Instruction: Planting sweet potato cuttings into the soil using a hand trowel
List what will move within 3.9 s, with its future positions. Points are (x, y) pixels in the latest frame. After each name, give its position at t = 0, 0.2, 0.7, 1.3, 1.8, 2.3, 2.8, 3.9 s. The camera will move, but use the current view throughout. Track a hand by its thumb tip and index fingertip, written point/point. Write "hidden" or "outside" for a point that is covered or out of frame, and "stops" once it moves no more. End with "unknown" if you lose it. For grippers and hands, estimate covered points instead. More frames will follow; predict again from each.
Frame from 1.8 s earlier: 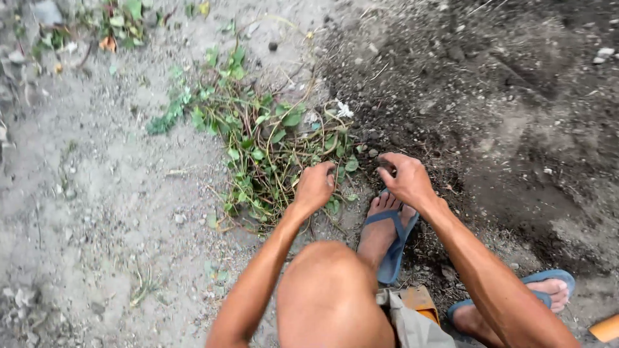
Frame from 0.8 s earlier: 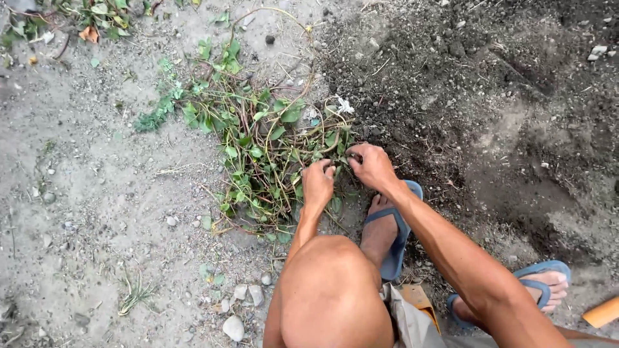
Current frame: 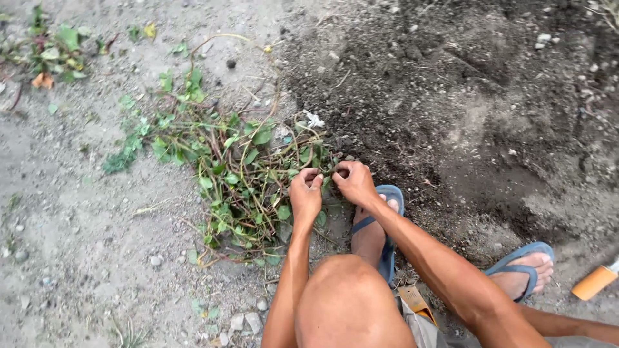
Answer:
hand trowel with orange handle: (611, 270) (611, 270) (611, 270) (611, 270) outside (569, 220) (532, 206) (502, 265)
small leafy sweet potato cutting: (327, 177) (350, 169) (461, 178) (545, 193) (536, 203) (519, 187) (490, 182) (484, 193)
left hand: (320, 176)/(318, 171) (345, 162)/(344, 161) (460, 168)/(457, 166) (542, 189)/(541, 182) (533, 198)/(539, 200) (515, 204)/(515, 200) (490, 199)/(487, 199) (476, 209)/(479, 207)
right hand: (335, 176)/(334, 174) (355, 170)/(352, 172) (471, 184)/(470, 184) outside outside outside (575, 210)/(587, 208) (536, 286)/(550, 266)

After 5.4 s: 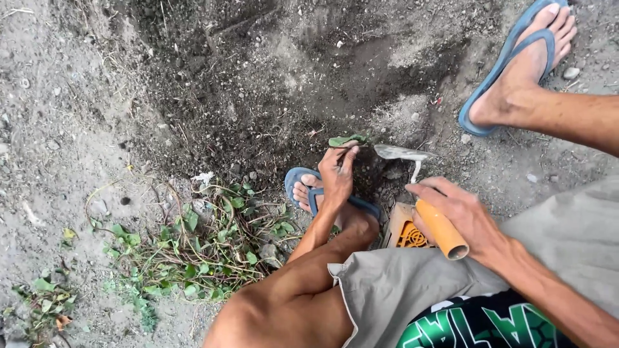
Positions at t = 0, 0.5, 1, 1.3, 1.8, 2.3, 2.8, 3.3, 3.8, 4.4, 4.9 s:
hand trowel with orange handle: (416, 180) (412, 185) (410, 184) (409, 182) (408, 186) (412, 185) (407, 185) (412, 186) (412, 184) (405, 191) (410, 189)
small leafy sweet potato cutting: (347, 141) (356, 136) (360, 135) (356, 135) (354, 135) (361, 137) (361, 132) (362, 134) (361, 132) (362, 132) (373, 137)
left hand: (355, 149)/(355, 145) (366, 146)/(366, 143) (370, 147)/(369, 146) (361, 146)/(361, 143) (360, 144)/(360, 143) (371, 148)/(369, 147) (368, 146)/(366, 145) (368, 145)/(368, 146) (366, 145)/(367, 144) (367, 144)/(368, 143) (380, 151)/(378, 150)
right hand: (416, 212)/(412, 190) (415, 224)/(410, 200) (415, 220)/(409, 198) (412, 217)/(405, 194) (411, 222)/(404, 200) (407, 226)/(404, 200) (405, 225)/(400, 199) (407, 227)/(404, 197) (408, 226)/(403, 197) (402, 230)/(398, 206) (405, 229)/(400, 202)

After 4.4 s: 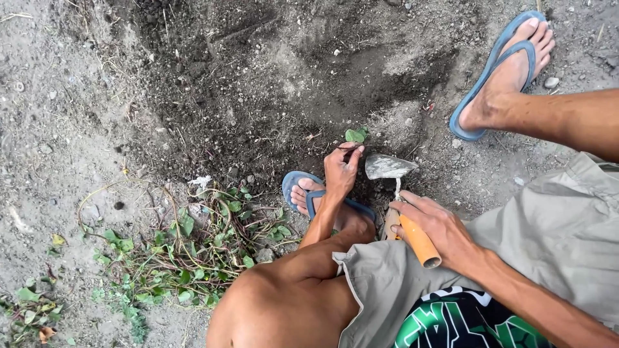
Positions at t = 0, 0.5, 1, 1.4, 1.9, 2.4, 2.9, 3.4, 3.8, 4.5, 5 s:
hand trowel with orange handle: (399, 190) (403, 188) (410, 192) (449, 154) (412, 135) (422, 128) stops
small leafy sweet potato cutting: (356, 136) (366, 141) (368, 146) (366, 147) (370, 148) (370, 147) (372, 148) (373, 149) (370, 150) (378, 153) (382, 153)
left hand: (360, 147)/(362, 146) (373, 154)/(371, 153) (373, 159)/(369, 160) (371, 159)/(368, 154) (374, 162)/(371, 164) (375, 162)/(372, 163) (373, 163)/(374, 160) (376, 161)/(375, 158) (372, 166)/(368, 160) (374, 161)/(374, 160) (375, 162)/(371, 153)
right hand: (396, 229)/(391, 205) (398, 227)/(394, 202) (406, 232)/(400, 206) (436, 162)/(454, 182) (393, 131)/(408, 128) (392, 140)/(395, 133) (382, 174)/(379, 167) (379, 169)/(381, 165) (380, 167)/(379, 164) (388, 166)/(384, 153) (387, 164)/(385, 160)

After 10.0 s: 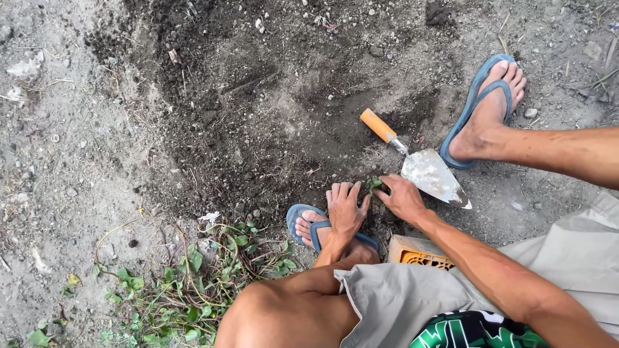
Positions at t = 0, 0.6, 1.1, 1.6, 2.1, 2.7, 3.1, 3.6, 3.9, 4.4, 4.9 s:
left hand: (368, 197)/(359, 185) (374, 187)/(374, 172) (378, 190)/(370, 187) (369, 188)/(371, 188) (373, 192)/(374, 187) (375, 191)/(372, 178) (380, 196)/(370, 194) (377, 199)/(367, 196) (369, 200)/(360, 181) (372, 193)/(371, 182) (371, 191)/(370, 184)
right hand: (376, 195)/(378, 182) (377, 194)/(379, 192) (376, 197)/(380, 194) (381, 197)/(383, 202) (375, 200)/(378, 186) (381, 185)/(379, 186) (379, 187)/(376, 183) (376, 191)/(377, 189) (373, 194)/(373, 191) (378, 192)/(374, 181) (382, 194)/(379, 177)

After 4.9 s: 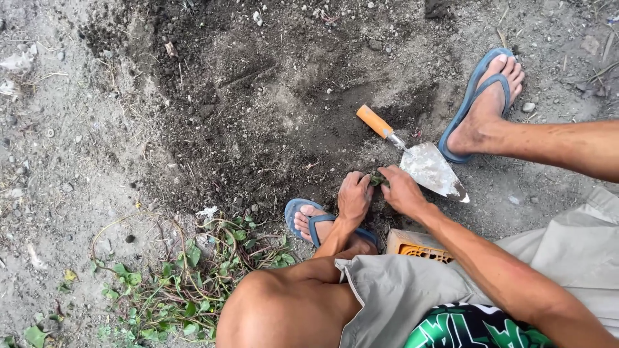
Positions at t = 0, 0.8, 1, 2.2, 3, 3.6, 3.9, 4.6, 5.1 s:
hand trowel with orange handle: (408, 153) (408, 153) (408, 153) (408, 153) (388, 158) (298, 226) stops
left hand: (371, 186)/(369, 179) (370, 192)/(363, 166) (367, 191)/(366, 169) (367, 187)/(367, 175) (323, 205)/(319, 201) (277, 246)/(272, 244) (255, 261)/(247, 257) (258, 262)/(257, 257) (261, 271)/(248, 263)
right hand: (382, 189)/(379, 172) (379, 192)/(374, 175) (380, 191)/(374, 177) (380, 192)/(376, 176) (367, 144)/(370, 130) (258, 240)/(252, 234) (261, 244)/(259, 240) (264, 254)/(267, 250) (291, 254)/(285, 254)

